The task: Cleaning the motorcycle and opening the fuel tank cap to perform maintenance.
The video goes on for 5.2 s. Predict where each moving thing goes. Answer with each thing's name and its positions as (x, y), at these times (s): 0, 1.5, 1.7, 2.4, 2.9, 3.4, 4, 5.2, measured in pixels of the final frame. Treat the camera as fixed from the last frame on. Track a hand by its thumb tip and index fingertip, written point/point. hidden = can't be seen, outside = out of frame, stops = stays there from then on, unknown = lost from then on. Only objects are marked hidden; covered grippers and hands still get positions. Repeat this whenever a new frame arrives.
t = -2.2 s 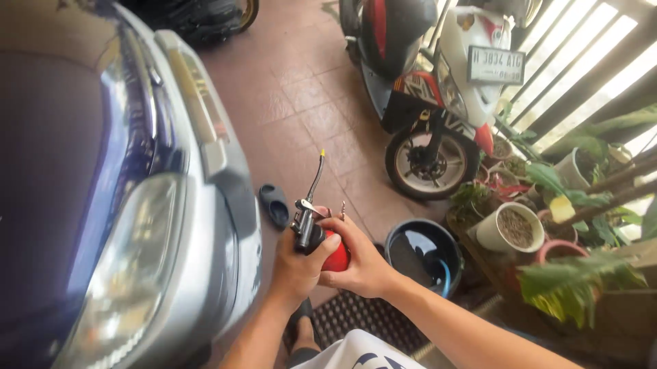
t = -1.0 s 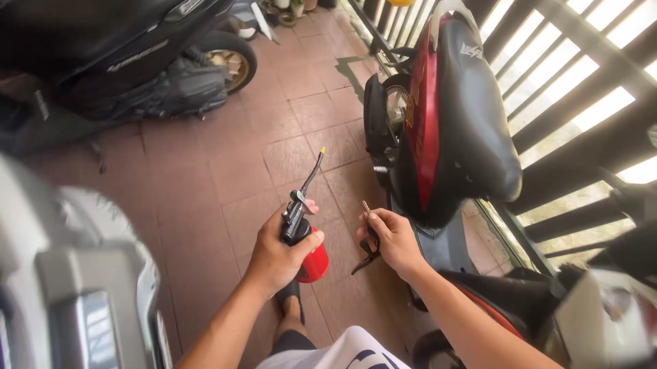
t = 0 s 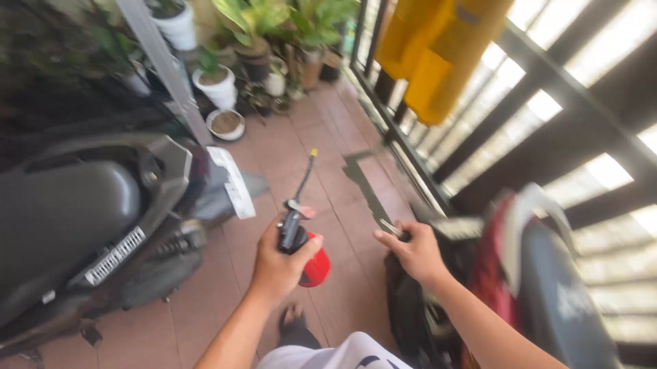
red oil can with yellow-tipped spout: (301, 247) (66, 27) (7, 38) outside outside outside outside hidden
key with black fob: (399, 234) outside outside outside outside outside outside hidden
left hand: (318, 239)/(310, 216) (63, 17)/(41, 19) (2, 27)/outside outside outside outside outside unknown
right hand: (380, 231)/(391, 242) (69, 0)/outside outside outside outside outside outside unknown

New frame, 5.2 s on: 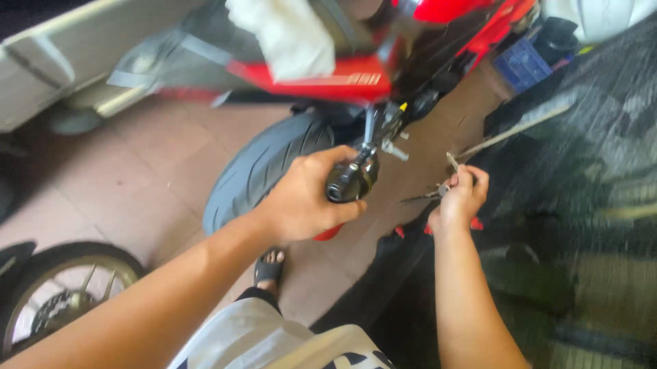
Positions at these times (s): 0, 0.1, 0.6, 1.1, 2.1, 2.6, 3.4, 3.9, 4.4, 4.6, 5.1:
red oil can with yellow-tipped spout: (344, 190) (377, 144) (464, 22) outside outside outside outside outside outside outside outside
key with black fob: (456, 178) (462, 152) (478, 46) outside outside outside outside outside outside outside outside
left hand: (362, 206)/(362, 169) (396, 159)/(395, 126) (482, 28)/(471, 6) outside outside outside outside outside outside outside outside
right hand: (461, 167)/(465, 168) (469, 142)/(473, 144) (482, 37)/(483, 39) outside outside outside outside outside outside stops

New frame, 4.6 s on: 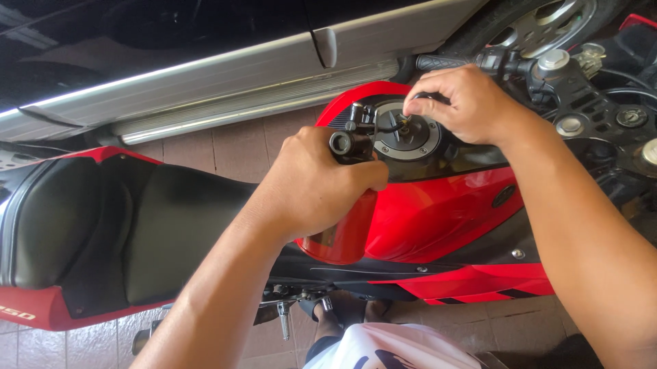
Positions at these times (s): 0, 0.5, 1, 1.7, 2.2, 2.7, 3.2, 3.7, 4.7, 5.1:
red oil can with yellow-tipped spout: (347, 184) (346, 172) (346, 189) (349, 208) (368, 195) (381, 203) (388, 212) (390, 212) (401, 212) (407, 217)
left hand: (375, 173)/(368, 178) (377, 154)/(370, 167) (373, 180)/(378, 184) (374, 190)/(367, 193) (402, 176)/(375, 196) (422, 188)/(387, 205) (423, 202)/(385, 213) (419, 205)/(383, 220) (422, 206)/(387, 215) (425, 214)/(389, 217)

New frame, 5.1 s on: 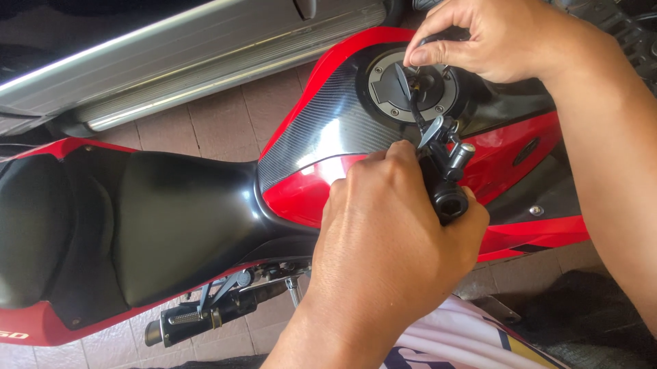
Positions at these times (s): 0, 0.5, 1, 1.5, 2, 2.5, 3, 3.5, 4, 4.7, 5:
red oil can with yellow-tipped spout: (442, 200) (445, 201) (448, 203) (456, 219) (453, 210) (449, 210) (450, 210) (448, 211) (442, 214) (444, 214) (450, 223)
left hand: (467, 196)/(417, 200) (467, 197)/(418, 199) (468, 201)/(416, 202) (474, 223)/(423, 219) (470, 209)/(420, 200) (466, 209)/(418, 200) (465, 207)/(418, 203) (465, 211)/(421, 213) (459, 209)/(423, 196) (459, 213)/(424, 205) (465, 222)/(424, 203)

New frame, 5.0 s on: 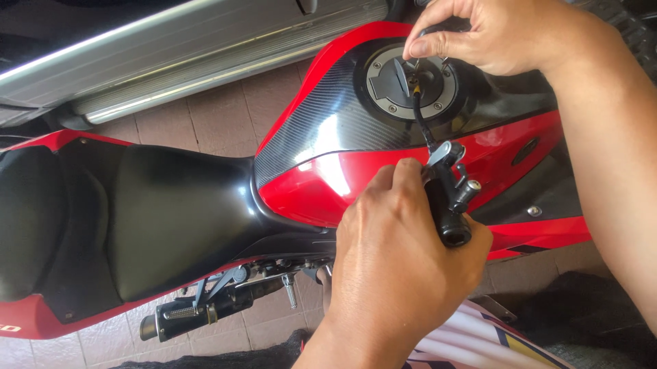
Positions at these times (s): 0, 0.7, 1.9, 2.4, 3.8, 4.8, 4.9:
red oil can with yellow-tipped spout: (446, 222) (439, 219) (444, 228) (443, 226) (445, 242) (443, 222) (444, 221)
key with black fob: (429, 34) (430, 37) (428, 36) (429, 37) (432, 34) (444, 34) (443, 32)
left hand: (461, 221)/(419, 202) (458, 218)/(421, 200) (461, 225)/(421, 206) (461, 224)/(420, 203) (465, 241)/(419, 211) (459, 220)/(416, 196) (460, 220)/(416, 197)
right hand: (411, 49)/(407, 49) (411, 55)/(406, 48) (410, 53)/(406, 49) (410, 54)/(406, 50) (421, 47)/(416, 43) (430, 39)/(425, 40) (431, 39)/(426, 39)

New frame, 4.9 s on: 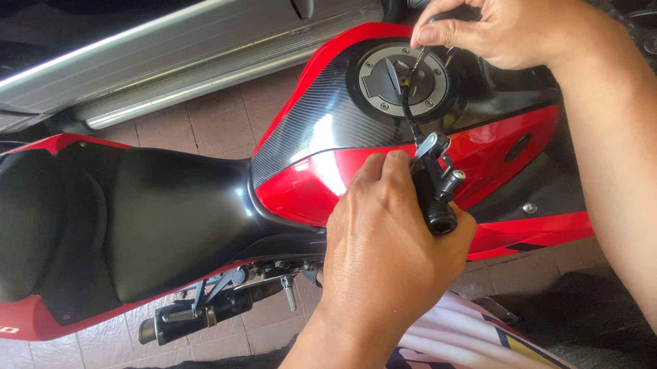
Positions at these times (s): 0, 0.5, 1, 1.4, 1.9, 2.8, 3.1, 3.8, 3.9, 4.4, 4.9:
red oil can with yellow-tipped spout: (434, 212) (437, 211) (430, 236) (429, 239) (400, 249) (226, 310) (190, 321) (259, 299) (280, 291) (324, 263) (301, 264)
key with black fob: (433, 30) (433, 27) (431, 24) (427, 35) (419, 45) (421, 50) outside (426, 49) (419, 54) (435, 76) (418, 59)
left hand: (449, 210)/(407, 189) (450, 210)/(410, 184) (451, 232)/(411, 195) (450, 234)/(412, 183) (429, 229)/(393, 172) (261, 294)/(221, 232) (213, 315)/(188, 246) (283, 293)/(241, 218) (313, 283)/(273, 209) (370, 251)/(317, 182) (343, 250)/(282, 187)
right hand: (422, 36)/(417, 37) (424, 34)/(418, 36) (420, 33)/(414, 32) (414, 42)/(410, 37) (404, 64)/(401, 52) (399, 65)/(401, 56) (432, 11)/(430, 11) (400, 71)/(404, 59) (399, 73)/(414, 57) (395, 55)/(436, 70) (397, 81)/(420, 65)

